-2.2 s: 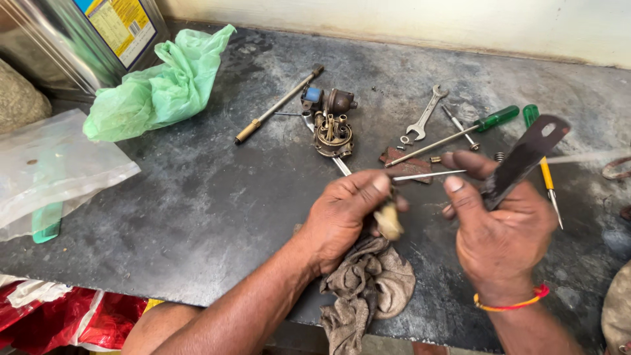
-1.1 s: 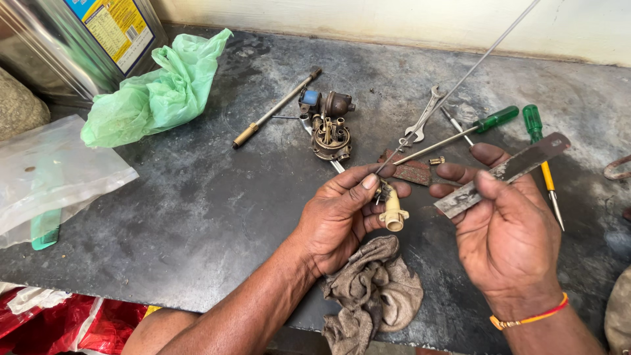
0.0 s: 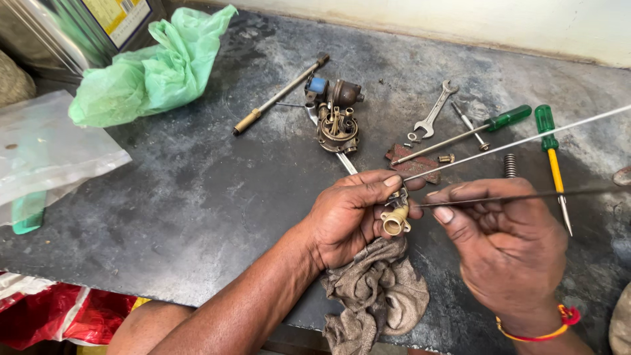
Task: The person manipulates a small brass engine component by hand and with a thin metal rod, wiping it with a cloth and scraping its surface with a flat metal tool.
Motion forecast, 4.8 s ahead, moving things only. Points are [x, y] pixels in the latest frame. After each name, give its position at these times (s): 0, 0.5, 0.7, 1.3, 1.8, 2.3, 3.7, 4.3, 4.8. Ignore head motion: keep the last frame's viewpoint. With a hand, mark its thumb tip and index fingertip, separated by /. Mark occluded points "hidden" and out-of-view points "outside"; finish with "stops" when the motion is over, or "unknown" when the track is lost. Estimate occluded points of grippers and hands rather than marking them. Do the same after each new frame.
flat dark metal scraper blade: [523, 197] [502, 231] [497, 238] [502, 238] [503, 239] [487, 254] [514, 220] [517, 233] [512, 242]
left hand: [391, 179]/[415, 183] [392, 183]/[416, 189] [392, 181]/[417, 188] [396, 180]/[418, 189] [396, 183]/[416, 192] [396, 181]/[416, 190] [395, 187]/[414, 194] [397, 186]/[418, 195] [405, 188]/[424, 198]
right hand: [446, 209]/[465, 189] [425, 212]/[441, 203] [422, 208]/[434, 202] [425, 210]/[432, 203] [427, 209]/[441, 201] [411, 218]/[429, 209] [432, 217]/[438, 206] [434, 212]/[443, 202] [431, 216]/[441, 204]

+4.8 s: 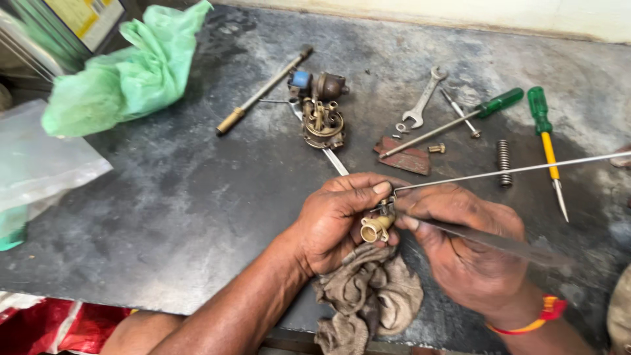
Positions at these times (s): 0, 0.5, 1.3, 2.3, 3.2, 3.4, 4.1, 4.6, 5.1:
small brass component with long thin rod: [377, 224] [378, 225] [377, 223] [370, 222] [363, 209] [359, 206] [362, 203] [357, 198] [356, 195]
flat dark metal scraper blade: [488, 240] [484, 257] [499, 219] [492, 203] [440, 201] [448, 204] [439, 193] [435, 191] [444, 178]
left hand: [382, 185]/[401, 193] [378, 185]/[398, 193] [374, 181]/[396, 189] [372, 181]/[393, 184] [366, 169]/[388, 180] [361, 167]/[385, 175] [361, 164]/[384, 172] [352, 161]/[372, 164] [351, 160]/[371, 164]
right hand: [405, 215]/[414, 203] [404, 219]/[414, 209] [420, 210]/[426, 198] [415, 212]/[415, 200] [395, 196]/[398, 188] [389, 203]/[390, 194] [390, 192]/[390, 184] [386, 190]/[386, 183] [385, 184]/[386, 175]

